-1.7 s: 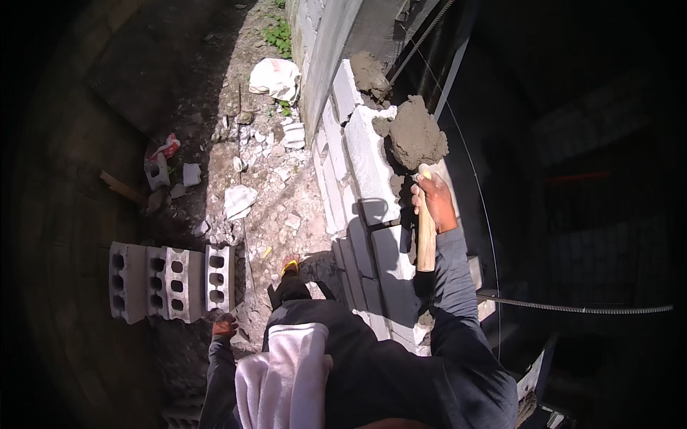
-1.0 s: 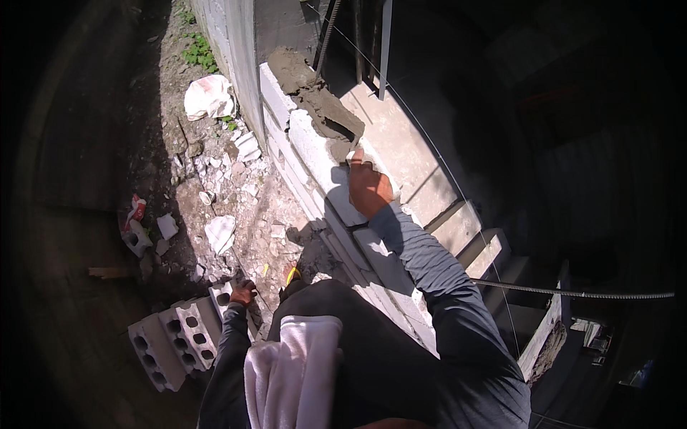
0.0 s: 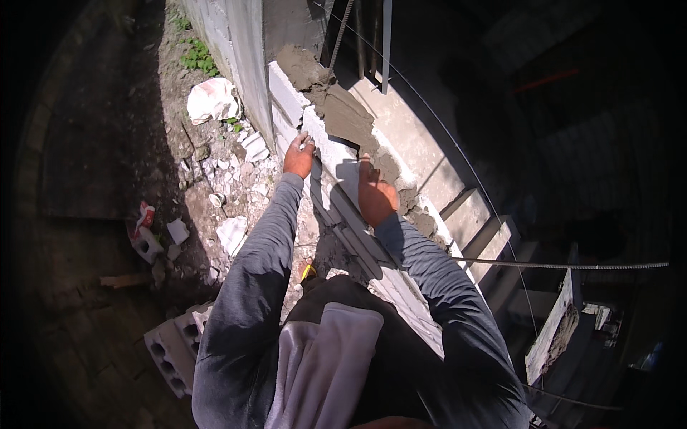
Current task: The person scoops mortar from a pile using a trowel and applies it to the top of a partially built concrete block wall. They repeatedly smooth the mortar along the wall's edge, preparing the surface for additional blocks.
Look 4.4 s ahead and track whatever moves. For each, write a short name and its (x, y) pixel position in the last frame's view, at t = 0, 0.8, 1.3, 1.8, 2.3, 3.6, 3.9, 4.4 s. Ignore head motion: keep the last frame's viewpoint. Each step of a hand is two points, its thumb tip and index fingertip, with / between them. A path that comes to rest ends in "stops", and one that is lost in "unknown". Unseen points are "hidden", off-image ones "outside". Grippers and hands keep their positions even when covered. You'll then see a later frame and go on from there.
masonry trowel with wooden handle: (362, 156) (365, 120) (380, 130) (391, 176) (398, 219) (514, 413) (551, 391) (553, 368)
left hand: (303, 145)/(297, 136) (312, 116)/(298, 103) (300, 108)/(295, 90) (299, 107)/(293, 87) (297, 119)/(286, 105) (400, 348)/(401, 344) (440, 368)/(441, 360) (419, 398)/(411, 393)
right hand: (365, 185)/(365, 156) (367, 148)/(378, 120) (388, 155)/(388, 128) (387, 209)/(399, 182) (398, 251)/(410, 218) (506, 418)/(506, 415) (548, 392)/(545, 392) (551, 371)/(549, 372)

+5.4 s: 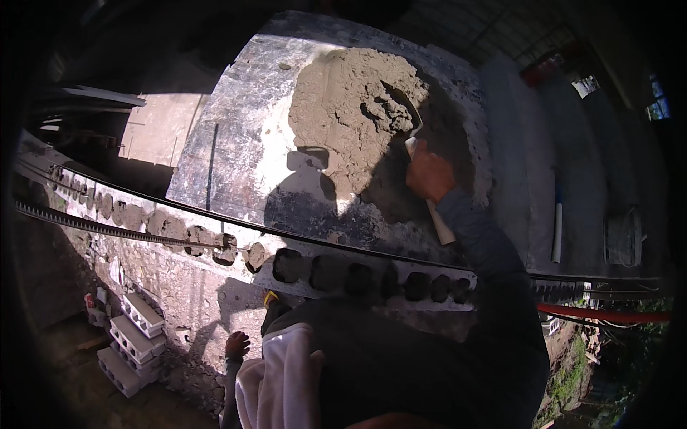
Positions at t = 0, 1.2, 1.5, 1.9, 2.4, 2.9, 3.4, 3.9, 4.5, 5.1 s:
masonry trowel with wooden handle: (412, 140) (411, 145) (453, 193) (383, 127) (442, 149) (362, 381) (170, 379) (95, 297) (61, 228) (61, 175)
left hand: (243, 335)/(245, 333) (231, 322)/(231, 320) (248, 351)/(250, 350) (227, 339)/(225, 337) (233, 307)/(231, 300) (239, 360)/(240, 359) (259, 405)/(261, 403) (222, 373)/(224, 370) (172, 347)/(175, 345) (107, 301)/(109, 301)
right hand: (421, 166)/(430, 152) (415, 171)/(424, 155) (450, 203)/(451, 199) (386, 138)/(385, 135) (447, 167)/(438, 162) (382, 406)/(368, 380) (182, 392)/(180, 381) (101, 304)/(104, 301) (63, 233)/(66, 232) (66, 181)/(64, 169)

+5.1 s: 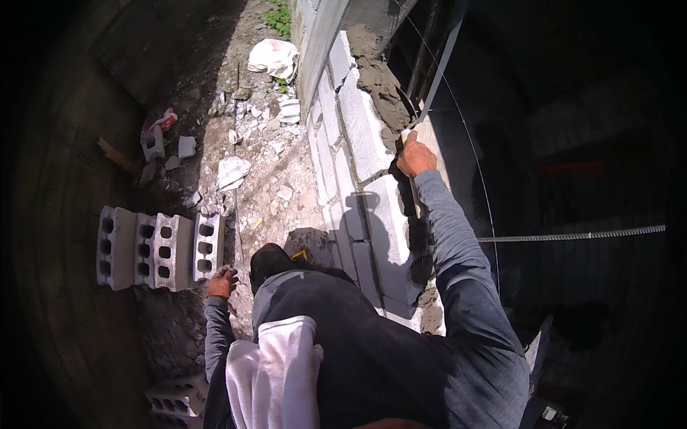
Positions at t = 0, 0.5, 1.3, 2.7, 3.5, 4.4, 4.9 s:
masonry trowel with wooden handle: (408, 132) (417, 175) (368, 150) (368, 154) (384, 224) outside outside
left hand: (231, 269)/(231, 266) (262, 205)/(263, 205) (266, 164)/(264, 165) (324, 125)/(317, 125) (276, 188)/(272, 186) (317, 303)/(319, 303) (366, 359)/(366, 358)
right hand: (406, 157)/(419, 137) (410, 207)/(426, 181) (350, 175)/(377, 158) (347, 172)/(374, 164) (361, 242)/(386, 231) outside outside

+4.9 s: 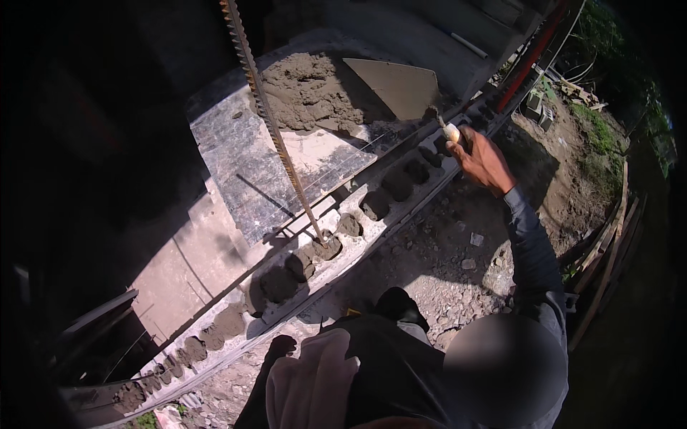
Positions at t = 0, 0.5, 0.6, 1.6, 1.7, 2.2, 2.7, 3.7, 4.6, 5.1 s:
masonry trowel with wooden handle: (440, 121) (404, 87) (396, 94) (330, 84) (341, 75) (319, 90) (320, 82) (302, 96) (446, 118) (396, 328)
left hand: (296, 336)/(294, 338) (355, 354)/(357, 356) (376, 351)/(378, 353) (370, 308)/(369, 312) (383, 322)/(382, 324) (394, 341)/(394, 344) (359, 304)/(354, 309) (377, 333)/(372, 339) (402, 351)/(400, 353) (446, 376)/(446, 374)
right hand: (443, 144)/(453, 141) (403, 86)/(411, 88) (395, 88)/(407, 93) (346, 86)/(342, 78) (357, 81)/(352, 74) (326, 96)/(327, 95) (330, 88)/(322, 80) (307, 95)/(305, 98) (461, 113)/(450, 122) (410, 315)/(405, 322)

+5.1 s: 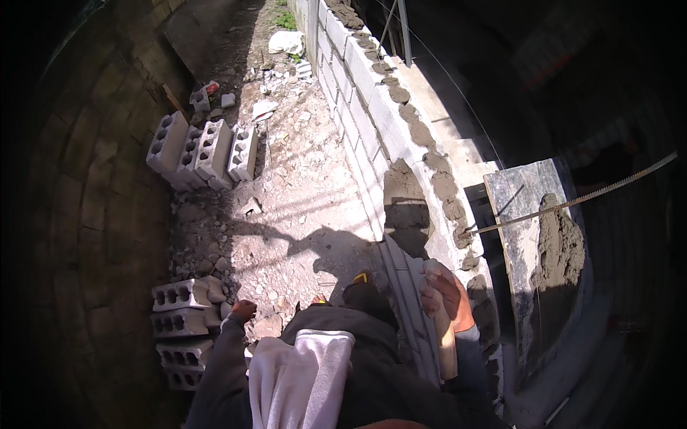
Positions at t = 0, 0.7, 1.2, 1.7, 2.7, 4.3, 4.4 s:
masonry trowel with wooden handle: (427, 261) (360, 88) (373, 31) (368, 46) (339, 34) (573, 350) (573, 353)
left hand: (257, 304)/(256, 305) (279, 268)/(280, 271) (254, 196)/(255, 200) (244, 161)/(245, 164) (248, 160)/(248, 164) (373, 220)/(372, 220) (370, 220)/(368, 219)
right hand: (437, 276)/(427, 272) (361, 93)/(357, 97) (369, 36)/(375, 36) (363, 64)/(373, 48) (336, 41)/(349, 36) (569, 358)/(571, 363) (571, 356)/(573, 361)

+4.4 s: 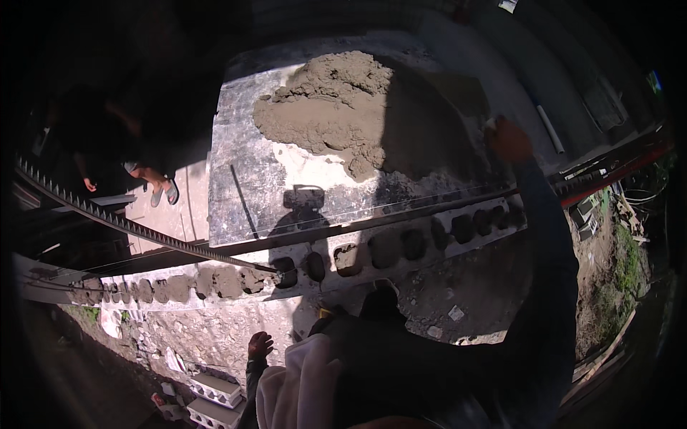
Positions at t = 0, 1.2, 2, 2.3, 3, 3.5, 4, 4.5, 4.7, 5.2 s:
masonry trowel with wooden handle: (486, 119) (460, 96) (394, 64) (356, 76) (479, 128) (411, 123) (438, 117) (397, 121) (414, 116) (458, 133)
left hand: (266, 334)/(266, 331) (340, 366)/(342, 366) (359, 380)/(359, 379) (368, 394)/(366, 395) (363, 370)/(363, 370) (342, 370)/(340, 370) (351, 369)/(350, 369) (340, 373)/(338, 374) (325, 364)/(322, 365) (339, 360)/(339, 361)
right hand: (490, 126)/(498, 119) (455, 104)/(458, 98) (401, 64)/(399, 60) (370, 79)/(362, 72) (484, 142)/(482, 138) (416, 135)/(414, 132) (450, 133)/(447, 118) (407, 131)/(404, 129) (423, 126)/(419, 124) (472, 145)/(463, 128)

